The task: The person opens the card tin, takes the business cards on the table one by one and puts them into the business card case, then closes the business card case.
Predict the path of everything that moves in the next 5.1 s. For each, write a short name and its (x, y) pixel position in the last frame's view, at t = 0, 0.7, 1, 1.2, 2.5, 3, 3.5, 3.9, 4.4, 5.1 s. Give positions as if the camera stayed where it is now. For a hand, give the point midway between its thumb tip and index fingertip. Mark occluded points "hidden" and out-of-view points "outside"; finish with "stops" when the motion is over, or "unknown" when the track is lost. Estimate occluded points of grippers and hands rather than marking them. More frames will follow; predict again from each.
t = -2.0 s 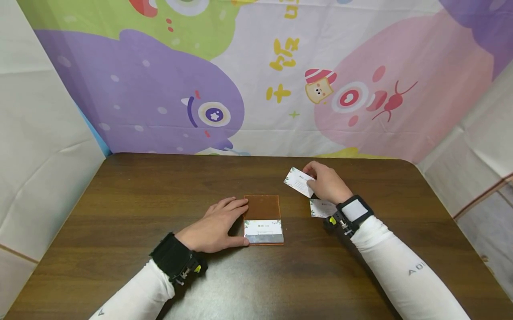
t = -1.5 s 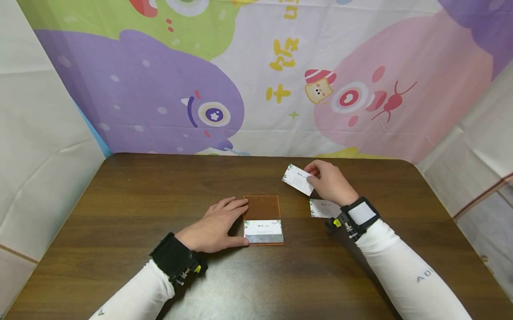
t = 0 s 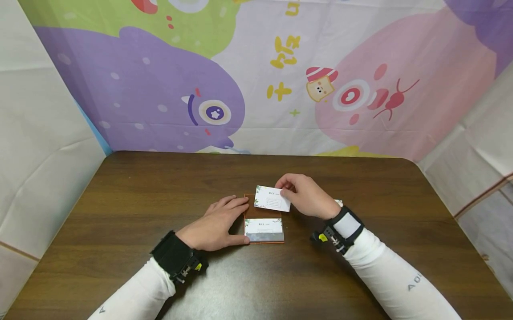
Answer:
white business card: (273, 199) (265, 209) (264, 213) (264, 214) (264, 225) stops
right hand: (276, 189) (267, 198) (266, 201) (266, 202) (268, 214) (267, 217) (266, 217) (268, 216) (281, 206) (303, 198)

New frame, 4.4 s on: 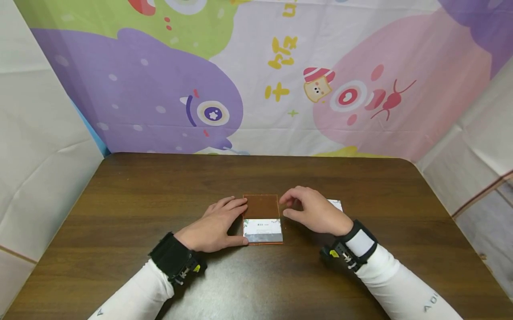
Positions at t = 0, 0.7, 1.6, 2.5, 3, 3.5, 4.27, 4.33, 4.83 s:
white business card: (335, 205) (335, 205) (326, 208) (327, 208) (328, 206) (328, 204) (322, 198) (320, 198) (307, 194)
right hand: (279, 206) (301, 199) (322, 199) (326, 207) (328, 204) (329, 199) (325, 191) (324, 190) (312, 187)

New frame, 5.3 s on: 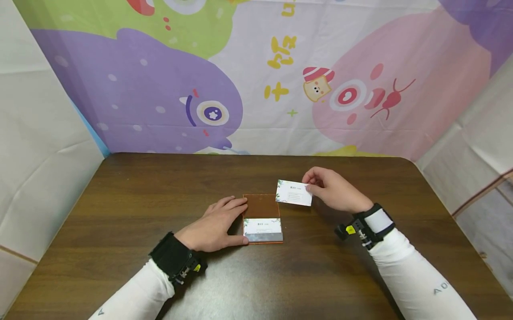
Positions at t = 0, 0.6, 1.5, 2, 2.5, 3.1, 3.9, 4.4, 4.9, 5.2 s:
white business card: (294, 193) (280, 195) (264, 207) (263, 211) (262, 216) (262, 221) (262, 225) stops
right hand: (300, 185) (287, 187) (271, 196) (269, 199) (268, 204) (268, 209) (269, 215) stops

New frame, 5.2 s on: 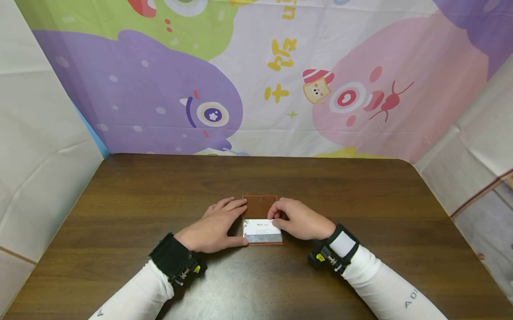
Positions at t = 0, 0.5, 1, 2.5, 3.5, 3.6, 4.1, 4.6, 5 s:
right hand: (268, 217) (271, 214) (277, 215) (275, 225) (275, 226) (275, 226) (276, 225) (279, 222) (280, 221)

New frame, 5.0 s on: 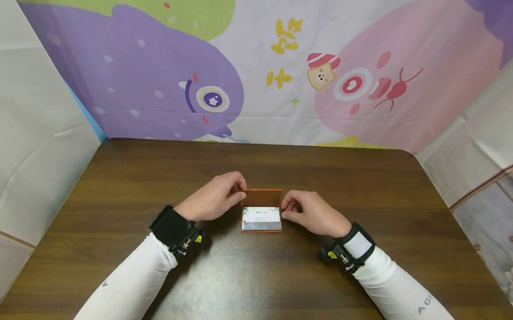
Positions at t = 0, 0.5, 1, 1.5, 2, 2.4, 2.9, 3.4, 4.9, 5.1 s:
left hand: (243, 192) (243, 198) (243, 204) (243, 208) (244, 211) (245, 214) (246, 216) (246, 217) (249, 211) (249, 210)

